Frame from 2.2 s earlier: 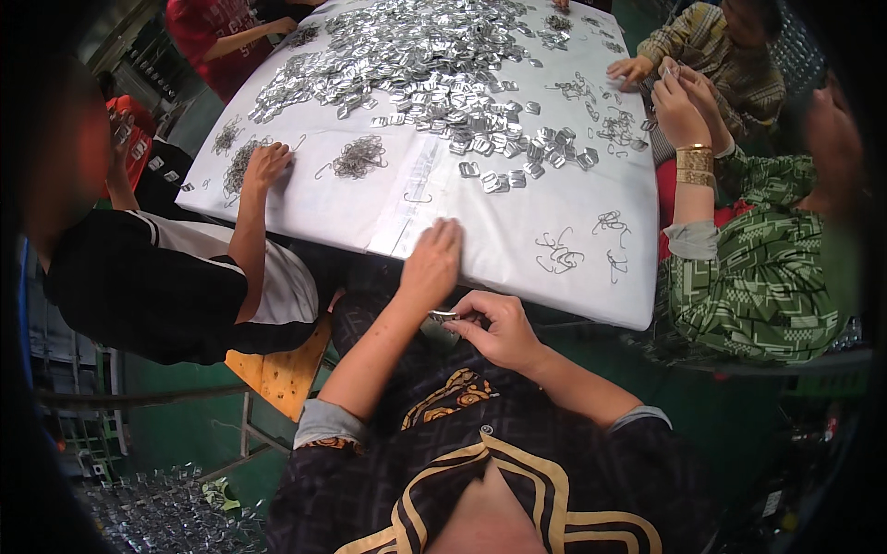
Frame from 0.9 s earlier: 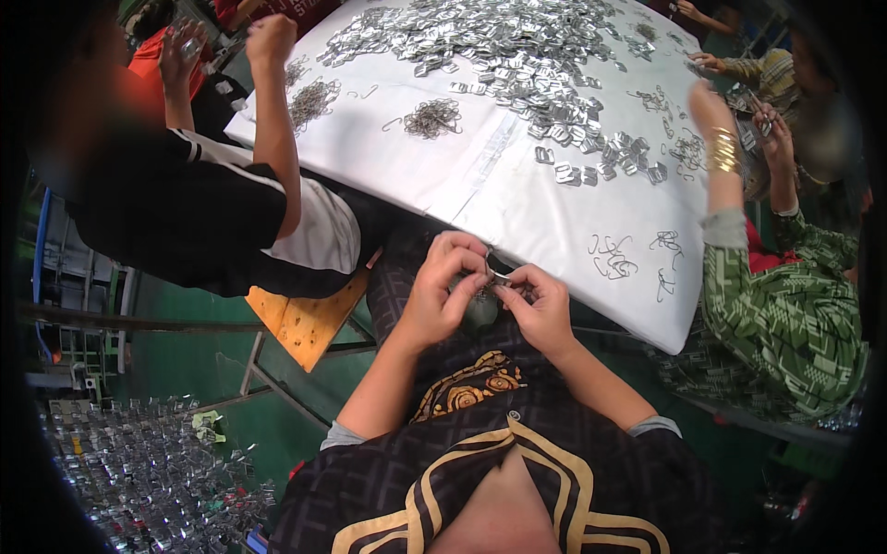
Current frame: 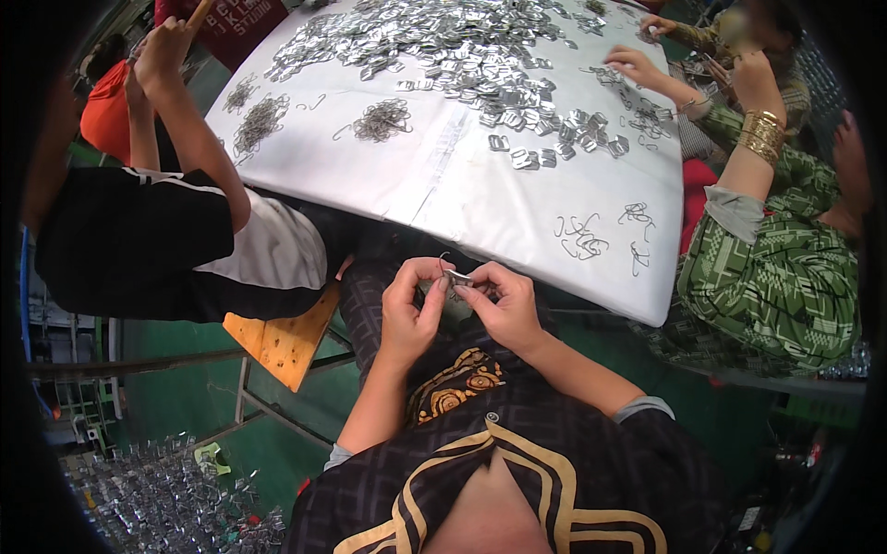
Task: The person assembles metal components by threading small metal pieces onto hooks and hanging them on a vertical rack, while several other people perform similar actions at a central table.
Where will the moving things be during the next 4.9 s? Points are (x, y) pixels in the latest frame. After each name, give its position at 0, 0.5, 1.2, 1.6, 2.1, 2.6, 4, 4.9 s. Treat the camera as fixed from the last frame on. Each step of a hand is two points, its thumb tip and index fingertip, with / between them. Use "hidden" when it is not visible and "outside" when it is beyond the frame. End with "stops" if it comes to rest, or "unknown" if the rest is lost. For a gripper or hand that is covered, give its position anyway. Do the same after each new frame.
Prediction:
chain of metal buckles and hooks: (456, 283) (456, 280) (452, 284) (453, 288) (455, 297) (455, 281) (455, 256) (461, 250)
silver metal buckle: hidden hidden hidden hidden (516, 177) (451, 237) (468, 241) (463, 240)
small bunch of wire hooks: hidden hidden hidden hidden hidden hidden (434, 140) (459, 167)
left hand: (442, 281)/(442, 278) (442, 275)/(443, 271) (435, 282)/(436, 278) (438, 284)/(440, 282) (442, 293)/(443, 287) (444, 281)/(443, 276) (421, 138)/(419, 126) (447, 151)/(459, 137)
right hand: (460, 289)/(466, 285) (549, 233)/(593, 199) (577, 130)/(602, 121) (531, 152)/(537, 132) (513, 185)/(522, 175) (462, 234)/(459, 232) (473, 245)/(475, 240) (469, 246)/(470, 239)

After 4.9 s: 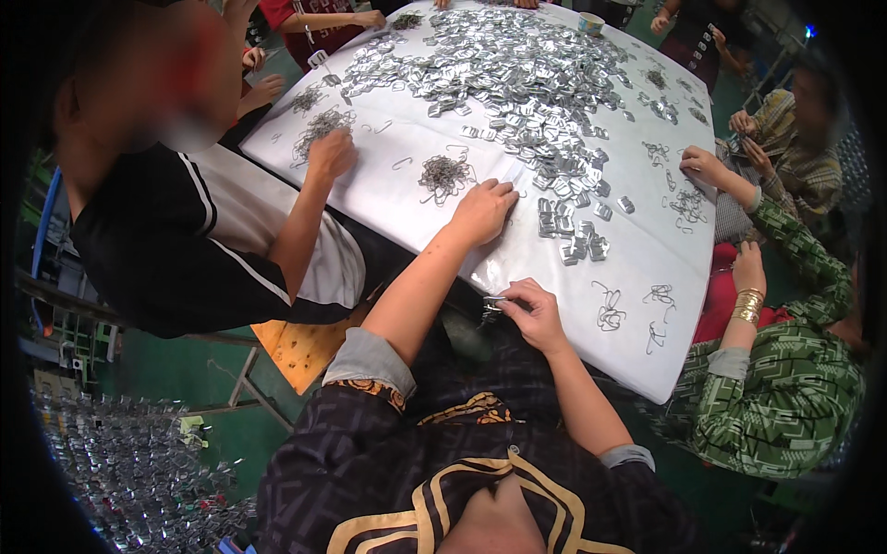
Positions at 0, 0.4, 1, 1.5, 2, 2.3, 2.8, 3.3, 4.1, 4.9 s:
chain of metal buckles and hooks: (491, 307) (487, 311) (489, 311) (486, 311) (486, 311) (489, 308) (488, 322) (491, 325) (488, 318) (483, 340)
small bunch of wire hooks: (504, 222) (487, 239) stops
wire hook: hidden hidden hidden hidden (479, 270) (486, 292) (485, 306) (488, 313) hidden hidden
silver metal buckle: hidden hidden hidden hidden hidden hidden hidden (575, 255) (500, 305) (491, 331)
left hand: (497, 206)/(511, 194) (460, 212)/(467, 208) (475, 208)/(475, 206) (470, 212)/(468, 213) (477, 266)/(476, 265) (480, 301)/(477, 299) (475, 315)/(480, 311) (478, 320)/(483, 315) (469, 295)/(471, 289) (464, 220)/(462, 218)
right hand: (499, 305)/(501, 299) (498, 305)/(499, 300) (497, 305)/(498, 298) (496, 305)/(498, 299) (497, 305)/(499, 298) (498, 305)/(500, 299) (565, 277)/(571, 266) (580, 259)/(580, 259) (512, 308)/(516, 307) (502, 334)/(507, 332)

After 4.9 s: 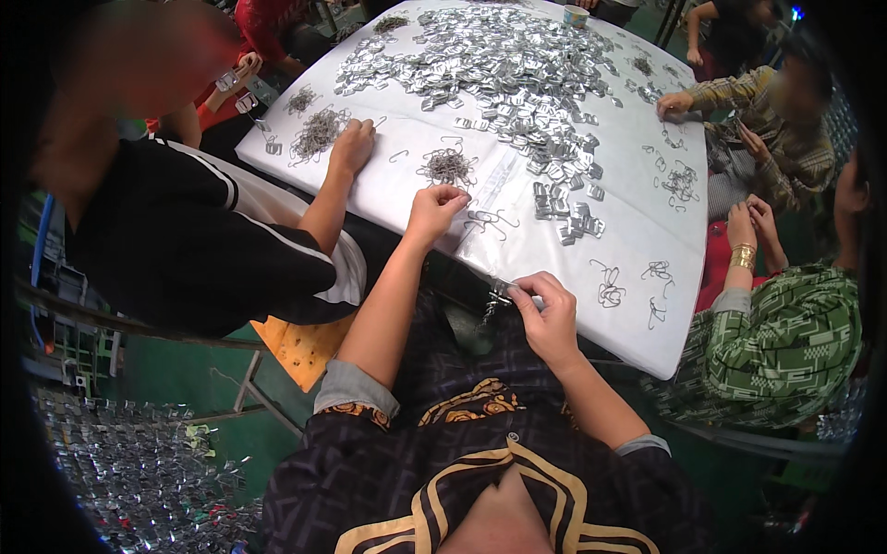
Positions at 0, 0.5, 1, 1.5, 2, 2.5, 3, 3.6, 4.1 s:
wire hook: (467, 202) (487, 267) (484, 279) (490, 292) (512, 290) hidden hidden hidden hidden
silver metal buckle: hidden hidden hidden (588, 228) (520, 267) (512, 283) (513, 280) (504, 271) (502, 274)
left hand: (467, 200)/(465, 200) (483, 263)/(483, 260) (483, 290)/(485, 287) (483, 302)/(487, 299) (497, 300)/(500, 294) (492, 294)/(495, 285) (467, 214)/(467, 215) (480, 268)/(476, 263) (485, 278)/(483, 271)
right hand: (513, 291)/(517, 290) (509, 292)/(512, 293) (500, 301)/(504, 295) (593, 236)/(597, 221) (530, 274)/(526, 272) (525, 289)/(528, 287) (527, 289)/(532, 287) (514, 280)/(520, 277) (506, 281)/(511, 279)

